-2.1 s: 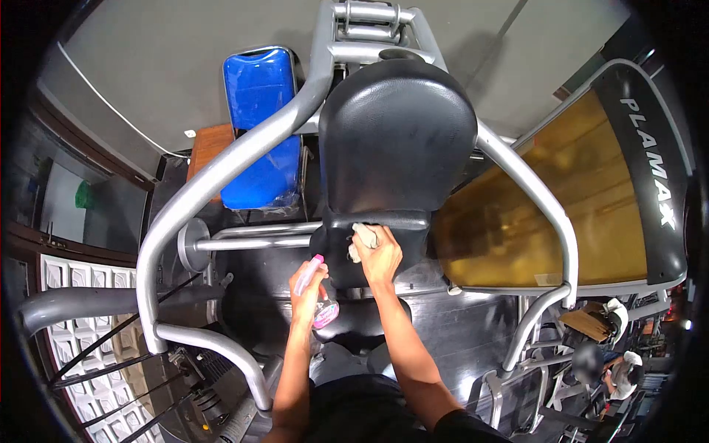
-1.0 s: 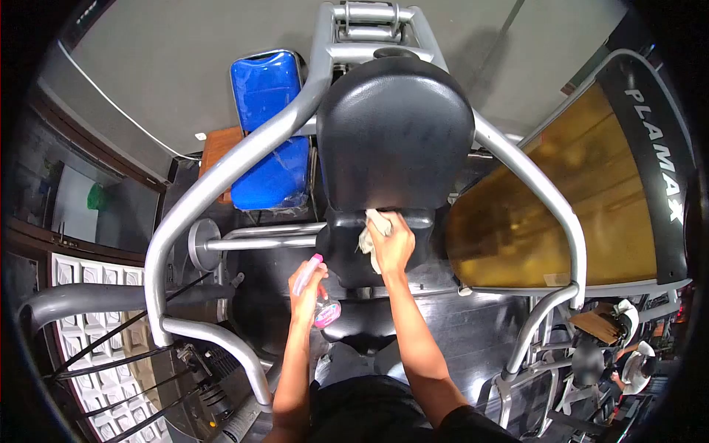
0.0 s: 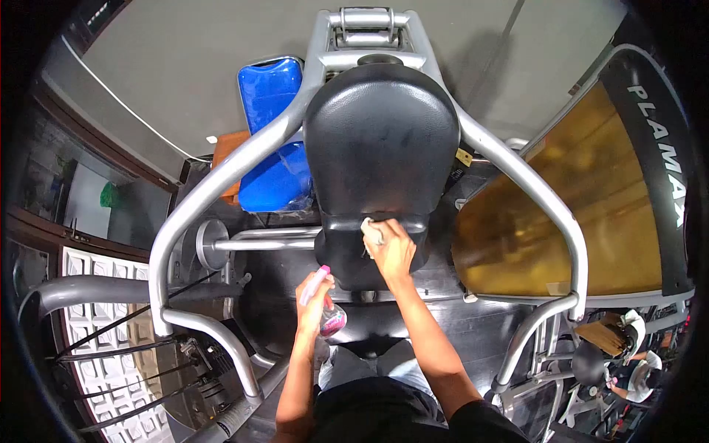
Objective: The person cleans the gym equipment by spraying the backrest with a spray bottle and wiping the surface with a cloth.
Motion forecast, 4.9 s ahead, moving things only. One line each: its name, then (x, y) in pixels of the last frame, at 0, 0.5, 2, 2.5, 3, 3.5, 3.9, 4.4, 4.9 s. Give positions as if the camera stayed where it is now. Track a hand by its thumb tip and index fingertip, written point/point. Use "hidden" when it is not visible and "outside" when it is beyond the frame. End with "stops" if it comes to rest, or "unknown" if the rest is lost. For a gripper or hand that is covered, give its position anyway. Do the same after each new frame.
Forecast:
pink spray bottle: (326, 306) (341, 304) (355, 307) (360, 303) (363, 305) (371, 304) (377, 301) (380, 298) (388, 296)
off-white cloth: (371, 234) (386, 241) (402, 253) (397, 240) (417, 241) (415, 254) (422, 231) (423, 256) (434, 238)
left hand: (329, 276)/(331, 276) (345, 275)/(346, 277) (360, 276)/(361, 278) (367, 273)/(367, 275) (370, 276)/(371, 277) (377, 276)/(378, 279) (385, 275)/(384, 276) (388, 271)/(388, 274) (396, 271)/(394, 274)
right hand: (368, 234)/(374, 224) (380, 238)/(386, 232) (397, 255)/(401, 242) (392, 243)/(398, 231) (412, 236)/(418, 229) (410, 255)/(417, 246) (418, 226)/(425, 218) (422, 244)/(427, 237) (435, 225)/(438, 216)

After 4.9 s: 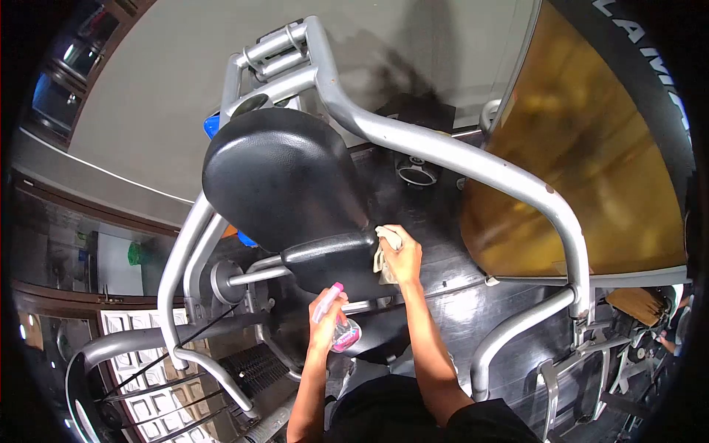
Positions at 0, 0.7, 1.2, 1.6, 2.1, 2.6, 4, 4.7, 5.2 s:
pink spray bottle: (338, 319) (349, 310) (355, 310) (356, 313) (351, 314) (349, 318) (321, 343) (302, 341) (297, 338)
off-white cloth: (385, 249) (386, 255) (386, 253) (394, 257) (392, 260) (389, 276) (372, 272) (357, 273) (354, 276)
left hand: (342, 293)/(344, 295) (355, 285)/(356, 287) (360, 284)/(361, 289) (364, 288)/(362, 292) (356, 290)/(356, 294) (355, 292)/(354, 298) (327, 322)/(327, 323) (308, 321)/(309, 324) (304, 319)/(304, 319)
right hand: (384, 235)/(385, 225) (384, 240)/(386, 232) (385, 235)/(388, 229) (395, 255)/(392, 240) (389, 245)/(392, 235) (389, 269)/(394, 267) (368, 266)/(372, 262) (354, 269)/(358, 264) (352, 266)/(357, 263)

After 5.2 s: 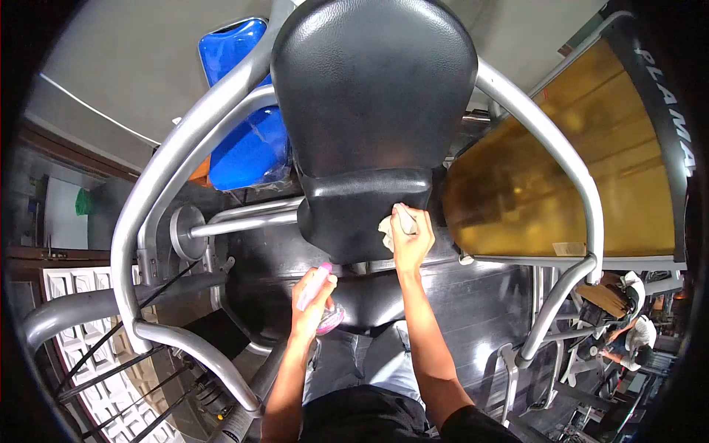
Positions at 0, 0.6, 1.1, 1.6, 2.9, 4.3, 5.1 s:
pink spray bottle: (322, 302) (319, 303) (318, 303) (316, 306) (313, 305) (307, 301) (312, 306)
off-white cloth: (397, 225) (377, 233) (370, 236) (379, 240) (363, 239) (345, 243) (342, 238)
left hand: (335, 275)/(333, 276) (328, 274)/(327, 276) (328, 279)/(327, 277) (325, 281)/(325, 282) (321, 276)/(320, 281) (310, 274)/(312, 279) (323, 286)/(320, 290)
right hand: (396, 212)/(403, 209) (377, 215)/(384, 212) (364, 229)/(369, 223) (375, 232)/(380, 228) (359, 233)/(362, 225) (341, 244)/(342, 234) (331, 243)/(327, 237)

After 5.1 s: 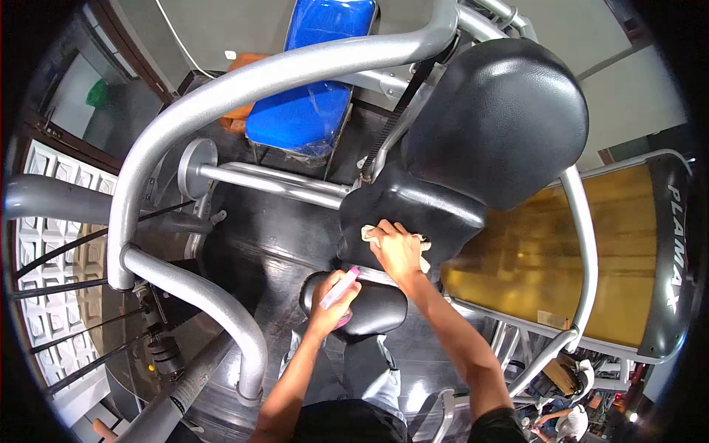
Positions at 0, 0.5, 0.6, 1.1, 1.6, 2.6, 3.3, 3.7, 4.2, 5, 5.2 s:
pink spray bottle: (339, 298) (334, 287) (333, 285) (323, 286) (323, 278) (323, 275) (319, 283) (328, 294) (339, 303) (360, 302) (361, 300)
off-white cloth: (388, 240) (416, 230) (410, 222) (368, 227) (349, 203) (383, 242) (376, 244) (363, 239) (382, 241) (390, 256) (407, 251)
left hand: (359, 281)/(352, 284) (352, 272)/(345, 277) (349, 269)/(343, 273) (338, 269)/(334, 274) (336, 260)/(334, 267) (335, 262)/(332, 263) (333, 265)/(328, 272) (343, 279)/(339, 285) (350, 289)/(349, 291) (371, 288)/(368, 291) (373, 286)/(370, 290)
right hand: (375, 242)/(373, 234) (368, 221)/(368, 219) (364, 213)/(365, 210) (358, 179)/(355, 174) (355, 199)/(354, 198) (338, 191)/(338, 193) (366, 248)/(369, 234) (358, 238)/(364, 227) (376, 240)/(383, 230) (386, 257)/(390, 247) (399, 248)/(408, 238)

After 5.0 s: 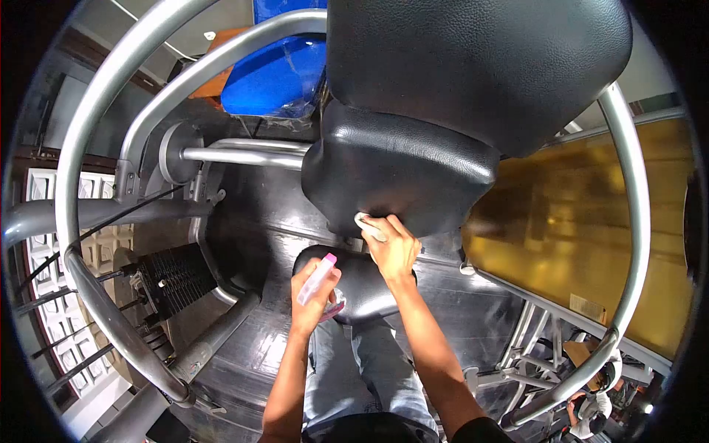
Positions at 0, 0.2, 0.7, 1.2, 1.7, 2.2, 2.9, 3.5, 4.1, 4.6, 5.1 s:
pink spray bottle: (322, 289) (325, 287) (330, 287) (348, 278) (356, 277) (358, 277) (365, 279) (386, 269) (405, 264) (418, 259) (420, 258)
off-white cloth: (370, 227) (384, 220) (391, 228) (411, 234) (415, 233) (441, 228) (457, 230) (466, 235) (465, 233) (468, 222) (483, 204)
left hand: (337, 271)/(335, 274) (340, 268)/(337, 273) (346, 273)/(344, 276) (365, 263)/(360, 268) (374, 261)/(369, 265) (375, 263)/(372, 267) (381, 266)/(377, 268) (402, 257)/(397, 257) (419, 251)/(416, 253) (435, 251)/(427, 252) (436, 249)/(427, 250)
right hand: (365, 227)/(368, 215) (375, 216)/(383, 201) (384, 227)/(391, 214) (404, 229)/(412, 219) (408, 233)/(418, 223) (431, 223)/(444, 210) (447, 224)/(461, 216) (461, 223)/(474, 220) (472, 214)/(473, 214) (476, 200)/(474, 203) (480, 196)/(484, 191)

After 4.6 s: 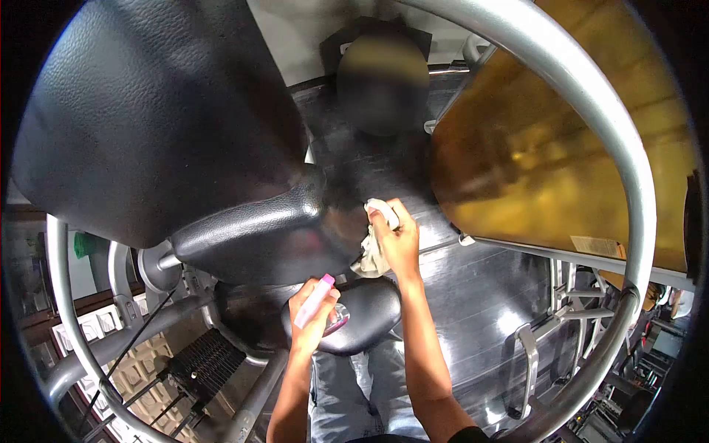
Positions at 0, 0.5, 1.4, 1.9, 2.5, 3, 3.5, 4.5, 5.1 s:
pink spray bottle: (323, 307) (329, 303) (333, 308) (329, 317) (323, 317) (309, 323) (300, 329) (288, 341) (273, 347)
off-white cloth: (376, 236) (364, 220) (376, 239) (363, 262) (361, 273) (350, 273) (351, 273) (328, 281) (315, 282)
left hand: (337, 292)/(334, 293) (341, 287)/(337, 289) (346, 290)/(344, 293) (340, 300)/(339, 301) (329, 299)/(330, 301) (314, 304)/(316, 306) (314, 315)/(309, 316) (298, 325)/(295, 329) (280, 333)/(279, 337)
right hand: (373, 207)/(375, 210) (353, 214)/(359, 203) (374, 227)/(376, 215) (369, 237)/(366, 233) (369, 262)/(370, 255) (348, 267)/(355, 260) (348, 264)/(356, 259) (319, 277)/(326, 272) (311, 281)/(312, 272)

